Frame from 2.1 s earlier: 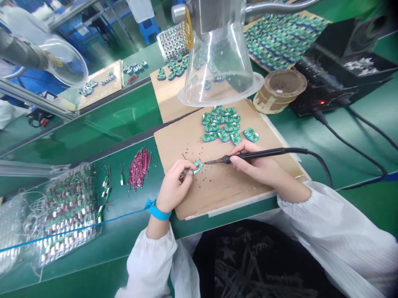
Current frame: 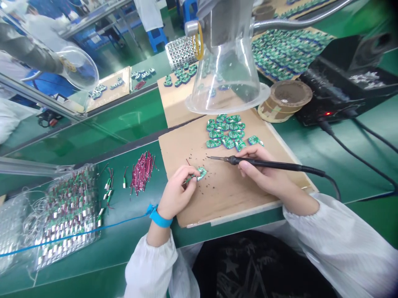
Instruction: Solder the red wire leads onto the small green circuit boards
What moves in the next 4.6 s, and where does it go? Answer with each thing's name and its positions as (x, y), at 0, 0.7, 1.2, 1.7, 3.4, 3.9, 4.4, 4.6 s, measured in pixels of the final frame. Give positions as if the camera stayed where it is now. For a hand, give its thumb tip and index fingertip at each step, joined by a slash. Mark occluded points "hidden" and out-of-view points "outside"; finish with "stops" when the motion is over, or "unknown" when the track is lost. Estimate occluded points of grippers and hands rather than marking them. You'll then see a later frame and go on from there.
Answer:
black soldering iron: (256, 163) (255, 165) (257, 161) (262, 158) (220, 177) (227, 172) (238, 172) (249, 161)
small green circuit board: (201, 174) (203, 177) (204, 187) (48, 150) stops
small green circuit board: (213, 143) (213, 143) (213, 143) (213, 143) (209, 177) (207, 173) stops
red wire lead: hidden hidden hidden hidden (143, 161) (196, 171) stops
left hand: (194, 179)/(200, 177) (198, 182)/(200, 180) (197, 183)/(196, 187) (99, 142)/(94, 134) (127, 163)/(137, 161) (197, 173)/(197, 178) (196, 177)/(197, 180) (197, 178)/(196, 182)
right hand: (239, 162)/(238, 157) (238, 165)/(240, 163) (246, 156)/(245, 162) (248, 155)/(243, 152) (210, 183)/(199, 169) (215, 175)/(206, 163) (222, 169)/(221, 156) (232, 162)/(233, 156)

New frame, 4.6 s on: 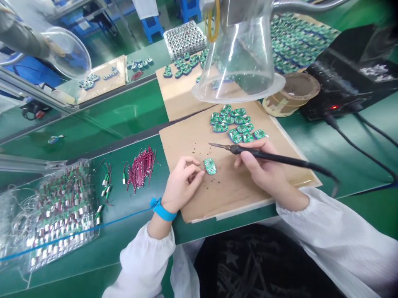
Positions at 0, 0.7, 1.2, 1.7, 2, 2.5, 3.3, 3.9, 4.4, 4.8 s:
black soldering iron: (259, 154) (256, 163) (256, 163) (260, 160) (259, 161) (258, 162) (257, 163) (256, 162) (259, 159) (250, 159)
right hand: (241, 155)/(242, 149) (239, 163)/(240, 165) (240, 163)/(241, 165) (243, 160)/(244, 164) (243, 161)/(244, 165) (241, 162)/(243, 166) (239, 163)/(241, 166) (239, 161)/(241, 165) (241, 158)/(241, 160) (233, 160)/(229, 154)

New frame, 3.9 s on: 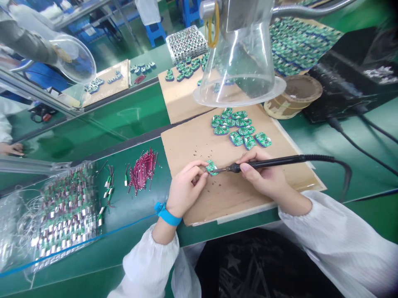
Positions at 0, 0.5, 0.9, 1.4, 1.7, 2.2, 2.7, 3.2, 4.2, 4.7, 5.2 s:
black soldering iron: (257, 165) (260, 163) (252, 162) (262, 161) (264, 160) (266, 153) (273, 150) (269, 152) (272, 151) (272, 154) (273, 157)
right hand: (240, 164)/(242, 168) (242, 161)/(243, 163) (235, 163)/(231, 156) (250, 158)/(246, 160) (254, 156)/(249, 155) (249, 154)/(251, 147) (258, 149)/(259, 146) (252, 152)/(253, 150) (255, 150)/(256, 146) (255, 152)/(258, 146) (262, 152)/(261, 157)

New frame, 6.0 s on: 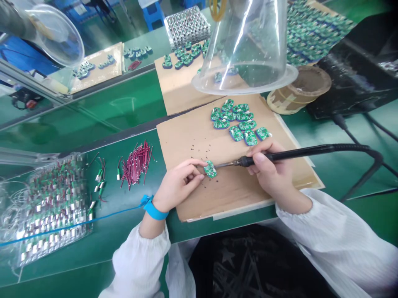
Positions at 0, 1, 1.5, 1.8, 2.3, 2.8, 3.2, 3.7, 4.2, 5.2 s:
black soldering iron: (267, 157) (259, 166) (261, 166) (272, 157) (263, 164) (262, 165) (264, 165) (267, 160) (270, 158) (234, 168)
small green circuit board: (210, 170) (210, 169) (210, 168) (211, 169) (211, 167) (210, 167) (211, 167) (211, 168) (211, 168) (198, 169)
red wire lead: (200, 167) (200, 168) (201, 168) (201, 168) (202, 168) (201, 168) (201, 168) (201, 168) (201, 169) (185, 172)
green and silver wired component: (118, 174) (118, 174) (118, 174) (118, 174) (118, 174) (118, 174) (118, 174) (118, 174) (118, 174) (118, 161)
left hand: (201, 177)/(200, 182) (202, 177)/(201, 182) (203, 177)/(202, 182) (203, 177)/(202, 183) (204, 177)/(202, 183) (204, 177)/(201, 184) (204, 176)/(202, 184) (204, 177)/(203, 184) (205, 177)/(204, 184) (128, 155)/(129, 152)
right hand: (254, 154)/(253, 158) (240, 167)/(240, 169) (241, 166)/(242, 169) (257, 153)/(255, 159) (246, 161)/(246, 167) (242, 163)/(244, 169) (244, 162)/(245, 167) (250, 157)/(250, 162) (255, 152)/(253, 157) (219, 168)/(210, 160)

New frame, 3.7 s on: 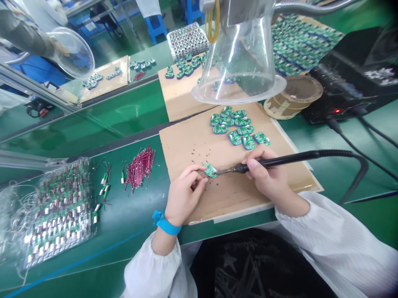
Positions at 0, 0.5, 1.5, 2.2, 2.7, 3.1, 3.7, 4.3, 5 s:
black soldering iron: (264, 163) (266, 161) (233, 171) (208, 178) (226, 170) (232, 168) (233, 175) (238, 178) (229, 180)
small green circuit board: (211, 171) (211, 171) (198, 172) (191, 175) (192, 175) (206, 167) (197, 181) stops
red wire lead: (201, 171) (202, 172) (186, 175) (182, 164) (183, 162) (183, 160) stops
green and silver wired component: (123, 178) (123, 178) (121, 165) (113, 180) (186, 169) (202, 167) (201, 178) (196, 178) (193, 179)
left hand: (205, 180)/(204, 187) (206, 180)/(204, 187) (132, 159)/(133, 156) (113, 166)/(113, 171) (195, 168)/(192, 162) (209, 169)/(207, 166) (211, 179)/(212, 181) (207, 176)/(206, 178) (206, 177)/(206, 180)
right hand: (247, 160)/(248, 165) (252, 155)/(251, 160) (219, 171)/(210, 164) (199, 177)/(188, 170) (210, 169)/(206, 163) (213, 167)/(212, 161) (215, 176)/(216, 176) (216, 175)/(215, 177) (215, 178)/(213, 181)

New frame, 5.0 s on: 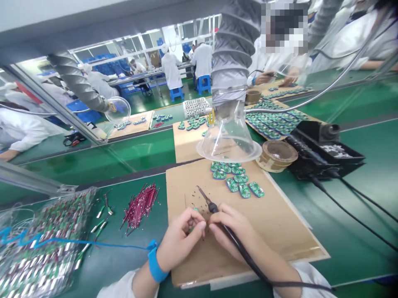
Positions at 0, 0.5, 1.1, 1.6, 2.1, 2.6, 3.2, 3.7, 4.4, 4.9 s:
black soldering iron: (228, 229) (238, 220) (248, 206) (245, 210) (245, 208) (244, 211) (244, 208) (244, 209) (243, 211) (243, 212)
green and silver wired component: (193, 223) (184, 217) stops
left hand: (205, 223)/(205, 226) (196, 213)/(195, 216) (193, 216)/(192, 219) (192, 219)/(193, 222) (193, 219)/(193, 222) (193, 219)/(194, 222) (194, 219)/(194, 222) stops
right hand: (214, 225)/(212, 228) (223, 216)/(219, 213) (232, 206)/(235, 208) (230, 214)/(228, 210) (231, 211)/(231, 209) (229, 216)/(227, 210) (231, 210)/(231, 208) (231, 211)/(230, 209) (229, 216)/(228, 211) (229, 216)/(227, 211)

